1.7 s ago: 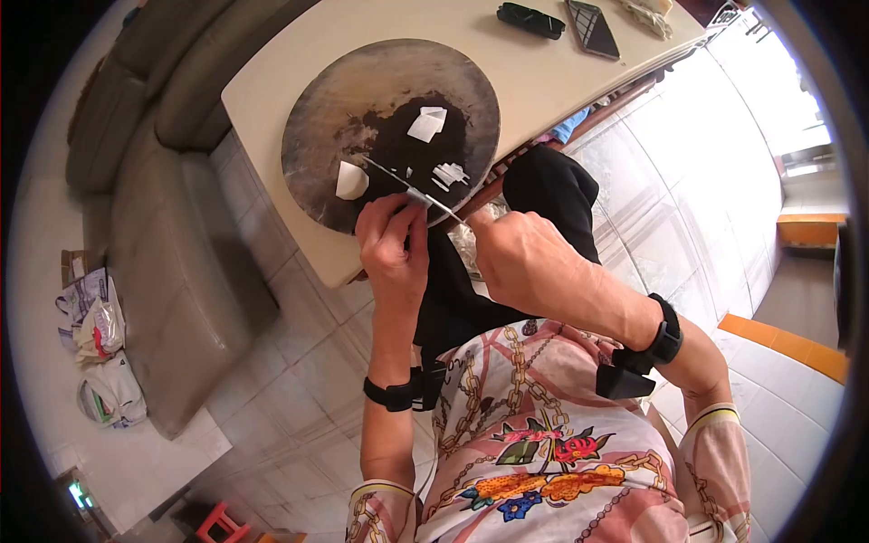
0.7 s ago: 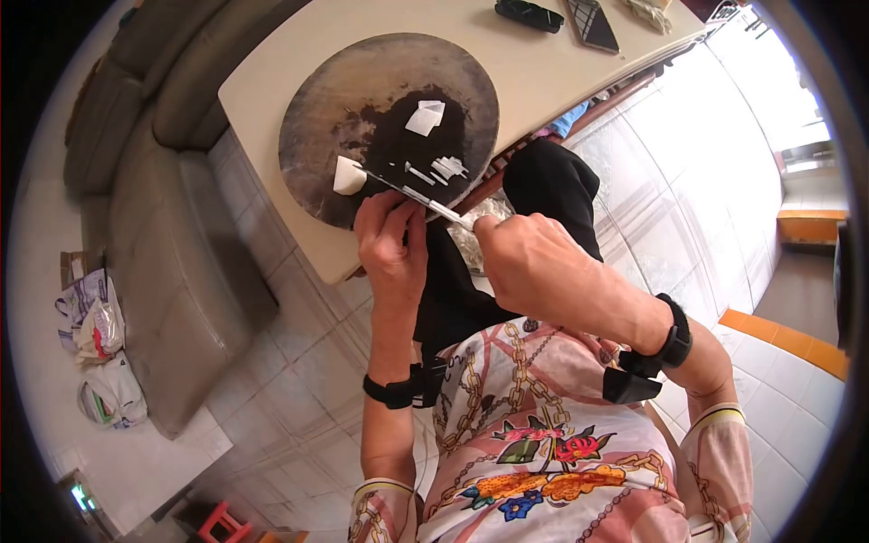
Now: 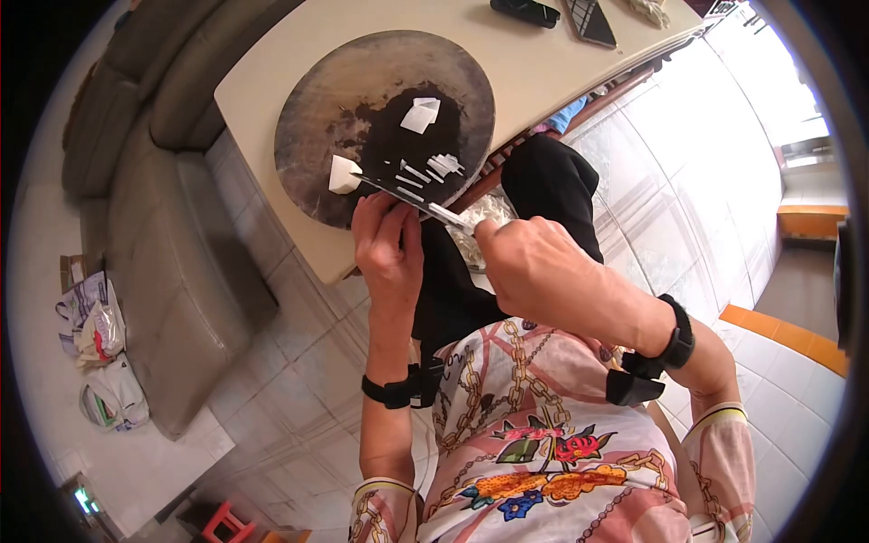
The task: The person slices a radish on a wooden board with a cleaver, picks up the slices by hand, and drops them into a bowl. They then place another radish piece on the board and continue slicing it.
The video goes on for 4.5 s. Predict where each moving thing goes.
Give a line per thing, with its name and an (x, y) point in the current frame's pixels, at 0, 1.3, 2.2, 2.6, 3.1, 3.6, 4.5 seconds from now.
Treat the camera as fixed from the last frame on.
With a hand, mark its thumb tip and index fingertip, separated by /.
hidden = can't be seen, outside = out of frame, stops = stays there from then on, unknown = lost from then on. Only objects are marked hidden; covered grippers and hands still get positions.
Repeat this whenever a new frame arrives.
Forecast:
steel cleaver with black handle: (421, 205) (432, 178) (431, 192) (431, 208) (419, 195) (407, 194) (411, 199)
thin white radish slice: (409, 198) (382, 211) (411, 190) hidden hidden hidden hidden
left hand: (409, 212)/(408, 204) (393, 219)/(378, 202) (420, 205)/(416, 196) (417, 209)/(413, 193) (418, 209)/(416, 199) stops
right hand: (502, 262)/(504, 252) (510, 242)/(512, 235) (513, 255)/(519, 246) (510, 269)/(508, 257) (502, 255)/(502, 241) (481, 250)/(483, 239) (490, 256)/(490, 242)

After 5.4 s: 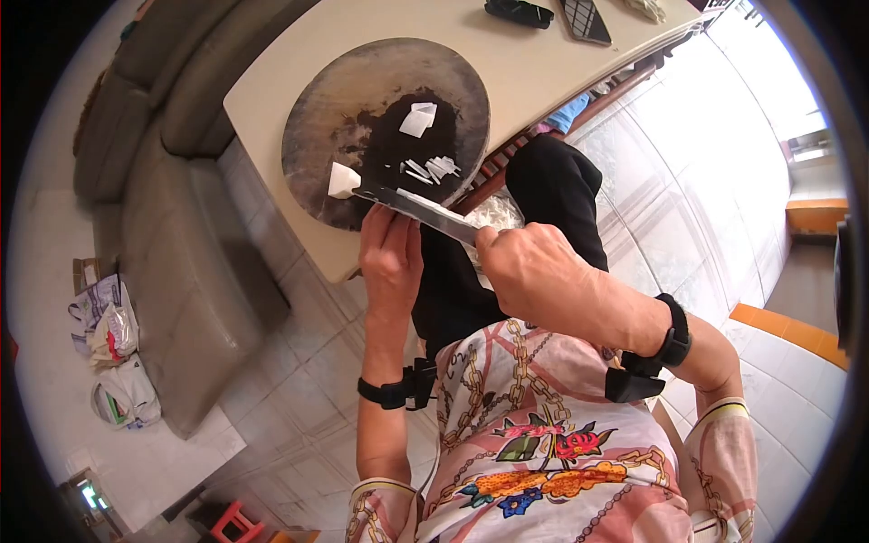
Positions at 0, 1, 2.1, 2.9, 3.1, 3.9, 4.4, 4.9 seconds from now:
steel cleaver with black handle: (426, 214) (414, 203) (425, 209) (443, 185) (451, 197) (518, 170) (450, 158) (465, 219)
bunch of white radish strips: (436, 170) (436, 170) (436, 170) (436, 170) (436, 170) (436, 170) (422, 177) (433, 237)
left hand: (412, 222)/(409, 207) (410, 222)/(408, 210) (412, 219)/(409, 209) (379, 213)/(375, 199) (370, 211)/(388, 187) (396, 244)/(405, 231) (398, 236)/(409, 230) (400, 236)/(407, 234)
right hand: (505, 269)/(503, 253) (486, 260)/(487, 247) (507, 265)/(511, 255) (504, 226)/(517, 239) (512, 234)/(523, 261) (565, 207)/(567, 225) (510, 175)/(519, 191) (538, 233)/(559, 245)

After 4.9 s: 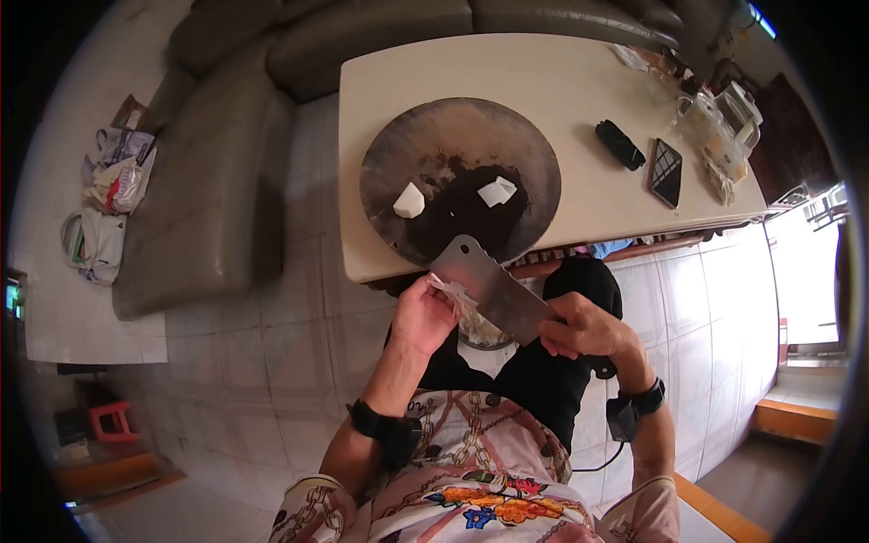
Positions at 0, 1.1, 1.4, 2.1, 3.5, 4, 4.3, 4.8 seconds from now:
steel cleaver with black handle: (493, 292) (536, 328) (548, 322) (554, 320) (556, 320) (555, 318) (555, 319) (528, 333)
bunch of white radish strips: (452, 291) (480, 307) (476, 308) (462, 305) (459, 302) (459, 297) (459, 296) hidden
left hand: (431, 275)/(437, 277) (500, 310)/(498, 301) (495, 304)/(494, 295) (479, 308)/(476, 294) (478, 309)/(470, 299) (476, 310)/(471, 296) (476, 308)/(472, 296) (476, 294)/(468, 284)
right hand: (543, 332)/(554, 349) (543, 365)/(544, 381) (550, 358)/(547, 368) (555, 357)/(554, 367) (557, 357)/(555, 361) (555, 356)/(554, 361) (554, 357)/(554, 362) (537, 368)/(537, 378)

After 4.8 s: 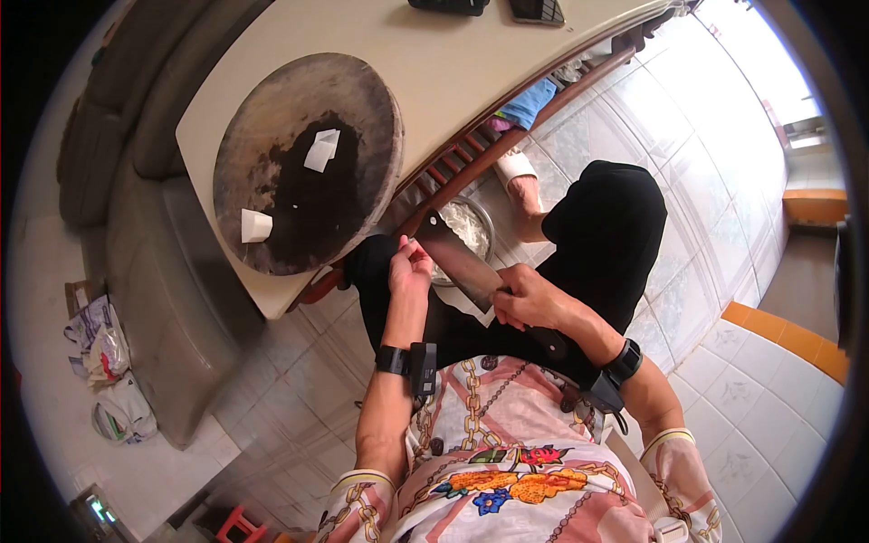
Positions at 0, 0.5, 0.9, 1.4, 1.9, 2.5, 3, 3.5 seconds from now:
steel cleaver with black handle: (462, 265) (466, 259) (461, 270) (473, 256) (478, 228) (469, 238) (475, 166) (469, 162)
square white radish slice: (319, 155) (319, 155) (319, 155) (319, 155) (319, 155) (312, 189) (308, 226) (321, 224)
left hand: (412, 241)/(401, 235) (405, 237)/(394, 233) (409, 235)/(396, 231) (403, 239)/(394, 233) (388, 212)/(390, 186) (318, 199)/(295, 172) (326, 232)/(276, 199) (333, 246)/(304, 202)
right hand: (493, 298)/(502, 307) (494, 296)/(503, 307) (491, 304)/(501, 314) (498, 292)/(507, 305) (493, 263)/(498, 283) (502, 292)/(508, 306) (502, 240)/(501, 243) (490, 235)/(491, 242)

